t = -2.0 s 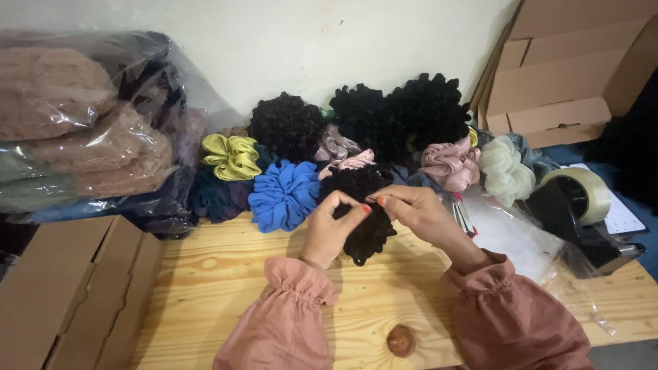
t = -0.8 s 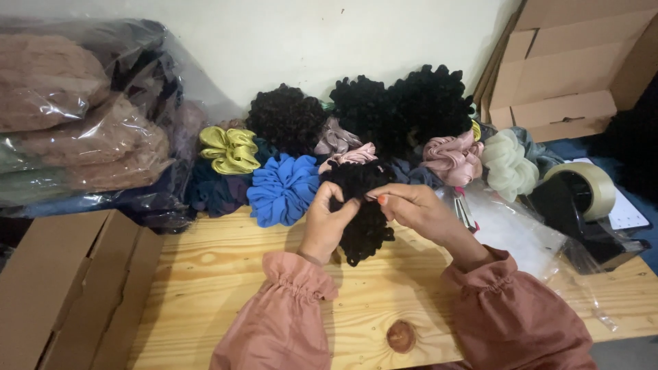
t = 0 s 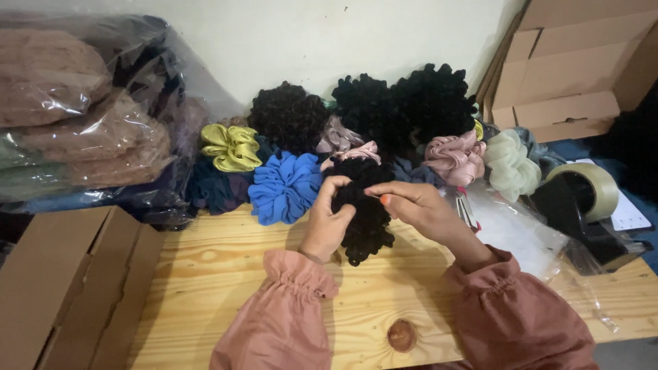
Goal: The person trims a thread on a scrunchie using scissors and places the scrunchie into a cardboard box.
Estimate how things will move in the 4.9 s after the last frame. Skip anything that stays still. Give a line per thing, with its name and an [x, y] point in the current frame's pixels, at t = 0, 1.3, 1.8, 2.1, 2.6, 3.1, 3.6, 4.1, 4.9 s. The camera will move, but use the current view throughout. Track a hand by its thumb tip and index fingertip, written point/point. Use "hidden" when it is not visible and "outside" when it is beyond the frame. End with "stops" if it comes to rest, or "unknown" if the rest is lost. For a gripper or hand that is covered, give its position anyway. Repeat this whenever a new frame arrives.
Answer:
black-handled thread scissors: [379, 197] hidden hidden [381, 195] [387, 190] [379, 199] [385, 192] [390, 186] [392, 195]
left hand: [349, 205]/[351, 180] [368, 202]/[352, 213] [348, 200]/[339, 192] [353, 206]/[346, 171] [349, 207]/[344, 167] [357, 208]/[353, 179] [354, 205]/[350, 194] [346, 208]/[340, 189] [363, 199]/[350, 191]
right hand: [386, 198]/[369, 190] [388, 189]/[377, 185] [391, 191]/[380, 187] [387, 195]/[371, 183] [392, 190]/[377, 184] [386, 199]/[368, 189] [395, 193]/[379, 190] [394, 187]/[380, 178] [395, 195]/[377, 187]

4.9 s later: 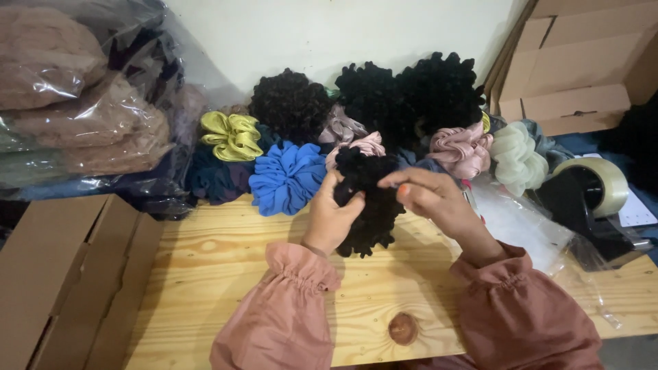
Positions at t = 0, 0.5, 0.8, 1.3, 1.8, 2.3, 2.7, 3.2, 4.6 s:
black-handled thread scissors: [398, 187] [393, 186] [392, 185] [395, 180] [396, 183] [406, 174] [387, 195] [395, 183] [391, 182]
left hand: [368, 191]/[354, 182] [360, 198]/[364, 175] [364, 187]/[360, 190] [367, 199]/[355, 194] [357, 191]/[347, 182] [362, 198]/[369, 189] [355, 190]/[353, 191] [358, 197]/[347, 189] [353, 183]/[343, 193]
right hand: [401, 187]/[382, 179] [400, 185]/[379, 177] [396, 185]/[380, 179] [403, 181]/[386, 170] [400, 182]/[386, 177] [414, 172]/[398, 158] [391, 194]/[374, 178] [399, 179]/[383, 175] [397, 182]/[383, 181]

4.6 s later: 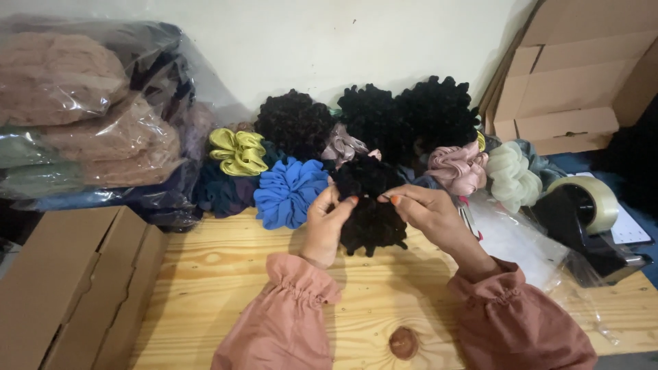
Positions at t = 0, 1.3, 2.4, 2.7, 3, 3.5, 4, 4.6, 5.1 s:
black ruffled scrunchie: [370, 207] [378, 211] [373, 214] [373, 214] [375, 214] [379, 218] [376, 217] [367, 211] [368, 208]
left hand: [354, 199]/[344, 209] [362, 201]/[360, 213] [368, 206]/[350, 184] [362, 211]/[345, 180] [363, 209]/[364, 184] [366, 213]/[372, 210] [358, 204]/[348, 194] [368, 212]/[359, 190] [371, 217]/[365, 201]

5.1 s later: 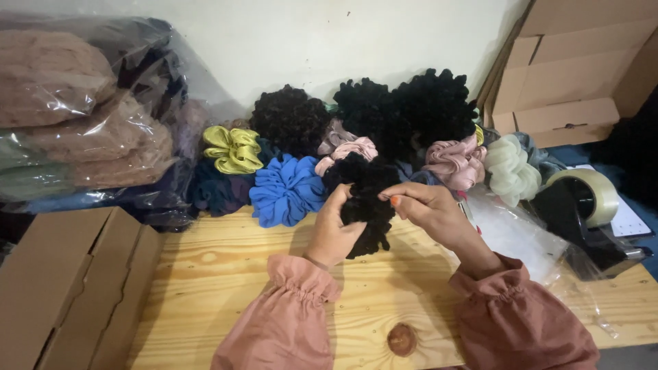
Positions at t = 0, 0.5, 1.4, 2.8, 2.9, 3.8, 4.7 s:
black ruffled scrunchie: [365, 205] [367, 204] [370, 205] [367, 216] [368, 216] stops
left hand: [368, 214]/[361, 198] [365, 208]/[350, 210] [367, 207]/[353, 199] [360, 204]/[348, 187] [357, 207]/[347, 188] [358, 213]/[354, 205] [354, 214]/[360, 175]

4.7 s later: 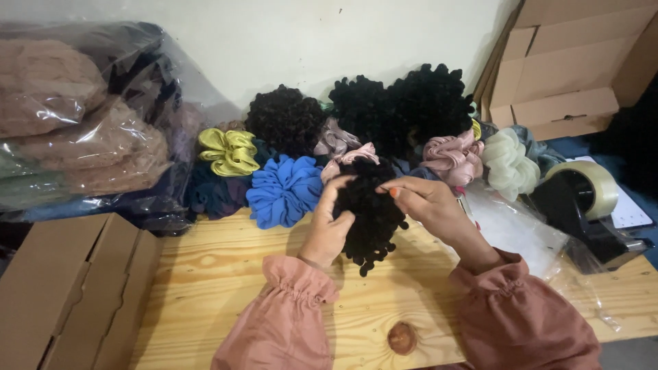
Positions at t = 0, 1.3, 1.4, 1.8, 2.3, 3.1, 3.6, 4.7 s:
black ruffled scrunchie: [370, 215] [368, 216] [367, 217] [371, 220] [362, 212] [361, 218] [359, 217] [354, 213]
left hand: [351, 214]/[356, 174] [356, 209]/[353, 204] [355, 203]/[349, 202] [370, 211]/[354, 213] [334, 196]/[329, 194] [345, 213]/[334, 186] [343, 212]/[334, 188] [321, 194]/[320, 185]
right hand: [394, 191]/[380, 188] [392, 199]/[377, 195] [391, 204]/[376, 200] [394, 194]/[379, 194] [394, 193]/[381, 195] [393, 189]/[379, 187] [399, 185]/[385, 181] [388, 201]/[372, 199]

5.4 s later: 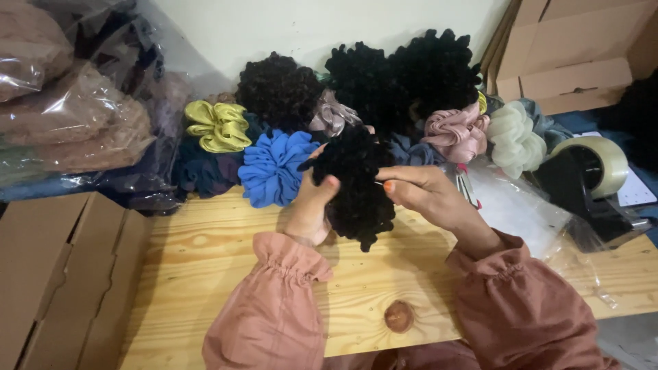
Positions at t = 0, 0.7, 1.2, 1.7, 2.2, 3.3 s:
black ruffled scrunchie: [356, 187] [358, 189] [361, 197] [352, 202] [348, 220] [356, 221]
black-handled thread scissors: [383, 184] [403, 161] [477, 193] [493, 212] stops
flat unfolded cardboard box: [582, 29] [582, 29] [582, 29] [582, 29] [582, 29] [607, 19]
left hand: [341, 165]/[331, 147] [346, 152]/[342, 154] [337, 171]/[336, 168] [331, 220]/[324, 180] [317, 211]/[304, 201] [326, 206]/[310, 199]
right hand: [390, 187]/[373, 179] [405, 160]/[391, 156] [468, 195]/[470, 188] [487, 183]/[483, 174] outside outside

